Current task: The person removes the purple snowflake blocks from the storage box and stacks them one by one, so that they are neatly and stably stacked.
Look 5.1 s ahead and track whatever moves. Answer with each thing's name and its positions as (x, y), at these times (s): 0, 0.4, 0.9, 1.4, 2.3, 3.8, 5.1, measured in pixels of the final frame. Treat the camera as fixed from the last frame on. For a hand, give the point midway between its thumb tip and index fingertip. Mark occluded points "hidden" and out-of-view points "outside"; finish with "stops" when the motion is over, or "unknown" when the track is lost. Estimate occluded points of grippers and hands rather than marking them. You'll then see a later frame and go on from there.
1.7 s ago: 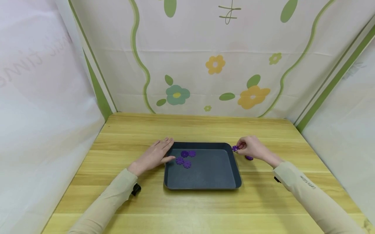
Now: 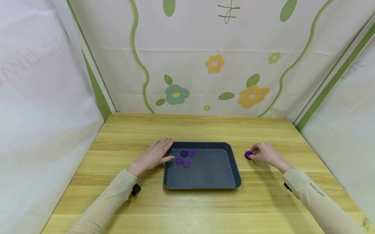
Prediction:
right hand: (251, 157) (251, 157) (251, 157) (251, 157) (251, 157) (226, 148) (203, 152)

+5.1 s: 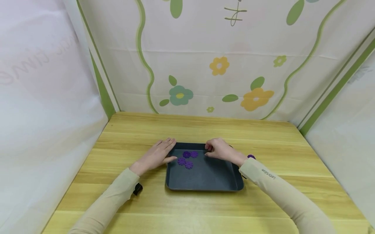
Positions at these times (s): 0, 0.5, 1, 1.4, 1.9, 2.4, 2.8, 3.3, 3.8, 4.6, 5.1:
purple snowflake block: (195, 155) (195, 155) (195, 155) (195, 155) (193, 154) (194, 154) (194, 154) (195, 156) (196, 156) (198, 157) (204, 155)
right hand: (206, 153) (200, 155) (197, 156) (195, 156) (195, 156) (195, 156) (195, 157) (197, 157) (198, 158) (200, 159) (206, 156)

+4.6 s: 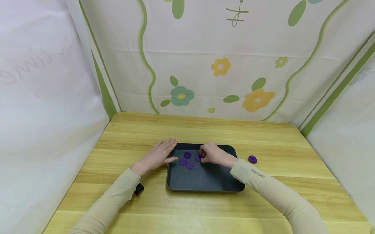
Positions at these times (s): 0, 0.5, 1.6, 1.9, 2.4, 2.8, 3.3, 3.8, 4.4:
purple snowflake block: (199, 158) (205, 156) (225, 152) (231, 151) (238, 151) (243, 152) (250, 154) (253, 156) (253, 157)
right hand: (201, 159) (207, 157) (228, 154) (234, 153) (242, 153) (247, 155) (253, 158) (257, 159) (257, 160)

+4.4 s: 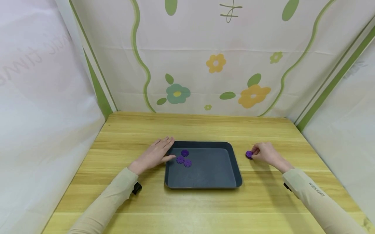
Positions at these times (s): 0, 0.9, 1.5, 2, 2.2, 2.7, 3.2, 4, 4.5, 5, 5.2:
right hand: (254, 156) (254, 157) (255, 156) (250, 150) (247, 149) (237, 147) (227, 147) (211, 151) (202, 156) (195, 161) (193, 161)

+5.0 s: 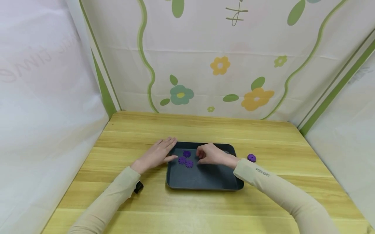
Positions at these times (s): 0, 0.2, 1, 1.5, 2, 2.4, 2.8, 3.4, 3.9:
purple snowflake block: (189, 164) (189, 164) (189, 164) (189, 164) (190, 165) (190, 164) (191, 164) (196, 160) (208, 152)
right hand: (198, 162) (195, 162) (190, 165) (190, 165) (190, 165) (190, 165) (191, 165) (196, 162) (208, 154)

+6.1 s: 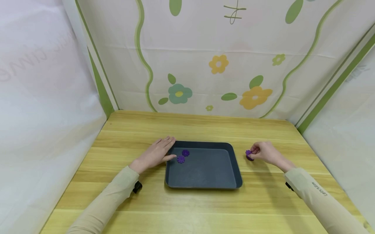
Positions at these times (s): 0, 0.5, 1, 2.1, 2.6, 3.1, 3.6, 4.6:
right hand: (252, 156) (254, 158) (253, 158) (251, 154) (244, 149) (230, 150) (216, 151) (197, 152)

